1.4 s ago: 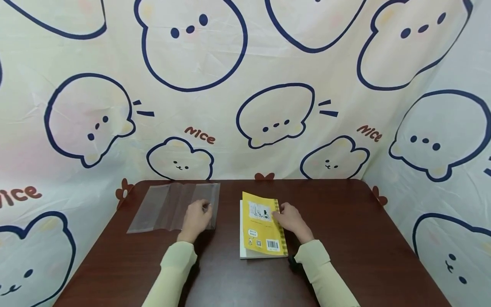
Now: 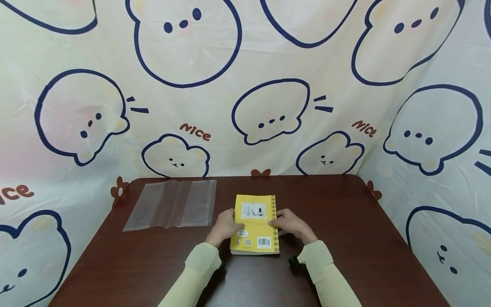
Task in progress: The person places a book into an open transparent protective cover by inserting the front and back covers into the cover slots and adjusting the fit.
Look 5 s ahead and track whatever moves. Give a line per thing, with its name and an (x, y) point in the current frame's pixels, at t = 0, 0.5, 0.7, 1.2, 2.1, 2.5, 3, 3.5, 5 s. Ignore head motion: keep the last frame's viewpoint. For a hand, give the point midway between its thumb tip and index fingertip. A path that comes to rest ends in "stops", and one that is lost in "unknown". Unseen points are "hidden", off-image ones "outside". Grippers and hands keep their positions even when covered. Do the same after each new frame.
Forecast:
yellow paperback book: (255, 224) (254, 222) (252, 220) (247, 216) (229, 206) (221, 204) (210, 204) (195, 201) (211, 206)
transparent plastic book cover: (172, 204) (172, 204) (172, 204) (172, 204) (172, 204) (172, 204) (172, 204) (172, 204) (188, 208)
left hand: (237, 221) (235, 216) (233, 214) (226, 212) (206, 202) (199, 198) (188, 199) (174, 197) (189, 203)
right hand: (263, 221) (261, 215) (259, 213) (255, 208) (239, 208) (231, 211) (219, 211) (204, 207) (220, 210)

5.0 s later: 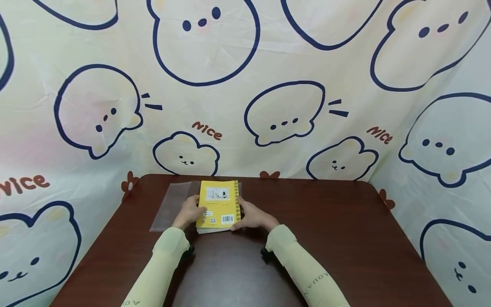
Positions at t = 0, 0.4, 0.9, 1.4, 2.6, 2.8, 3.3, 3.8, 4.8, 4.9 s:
yellow paperback book: (219, 206) (233, 206) (254, 206) (269, 205) (274, 205) (275, 205) (275, 204) (272, 205) (262, 189) (260, 187)
transparent plastic book cover: (196, 206) (211, 207) (232, 206) (247, 206) (253, 205) (253, 205) (256, 205) (253, 206) stops
left hand: (198, 201) (212, 202) (232, 201) (247, 200) (251, 196) (251, 195) (252, 192) (250, 196) (244, 180) (243, 178)
right hand: (228, 210) (244, 212) (265, 212) (279, 213) (284, 214) (285, 213) (284, 212) (284, 213) (271, 200) (271, 199)

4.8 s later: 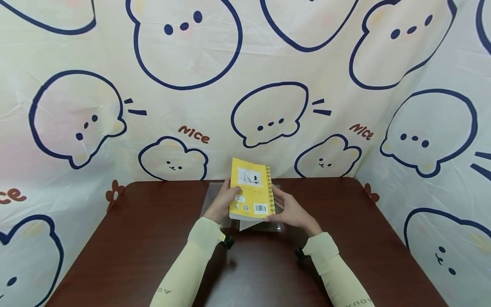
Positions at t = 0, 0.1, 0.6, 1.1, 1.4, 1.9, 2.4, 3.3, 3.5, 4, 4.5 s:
yellow paperback book: (252, 190) (250, 188) (244, 179) (224, 178) (216, 176) (212, 175) (215, 192) (217, 207) (217, 208) (213, 209) (212, 209)
transparent plastic book cover: (242, 208) (242, 208) (243, 210) (241, 209) (237, 210) stops
left hand: (233, 181) (233, 180) (225, 168) (205, 167) (195, 163) (193, 161) (199, 179) (201, 199) (196, 197) stops
right hand: (261, 200) (261, 199) (255, 191) (236, 193) (227, 191) (223, 191) (222, 204) (226, 215) (226, 216) (222, 218) (220, 220)

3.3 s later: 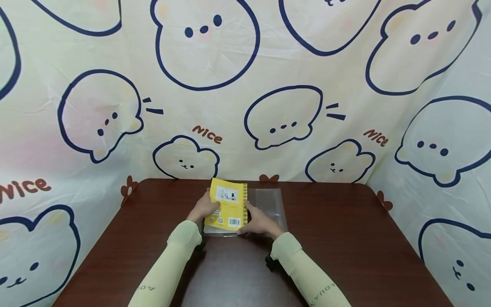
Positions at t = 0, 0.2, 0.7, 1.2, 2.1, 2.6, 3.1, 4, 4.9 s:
yellow paperback book: (227, 206) (227, 208) (223, 208) (222, 208) (222, 207) (226, 209) (228, 208) (241, 208) (228, 209)
left hand: (211, 199) (207, 196) (204, 199) (204, 196) (206, 186) (224, 179) (243, 183) (265, 202) (250, 211)
right hand: (236, 215) (236, 216) (232, 218) (230, 219) (237, 211) (259, 208) (259, 216) (266, 216) (267, 216)

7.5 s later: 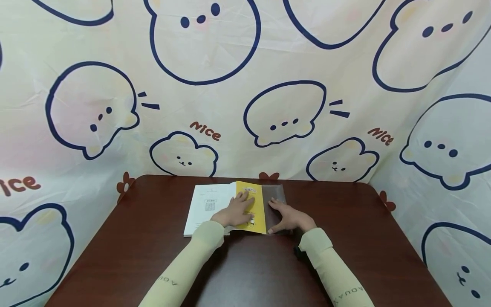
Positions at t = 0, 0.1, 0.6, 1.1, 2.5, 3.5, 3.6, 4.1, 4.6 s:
yellow paperback book: (226, 208) (226, 208) (227, 208) (229, 208) (238, 208) (246, 208) stops
left hand: (249, 206) (245, 203) (233, 209) (233, 212) (244, 214) (252, 214) (252, 215) (254, 216) (247, 211)

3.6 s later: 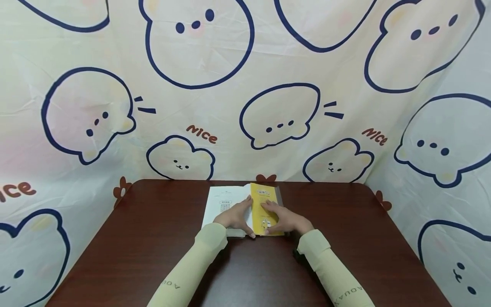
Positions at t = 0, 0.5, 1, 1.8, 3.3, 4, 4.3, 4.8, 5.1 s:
right hand: (257, 217) (257, 217) (257, 217) (256, 217) (270, 198) (284, 200) (281, 199) (274, 202) (262, 204)

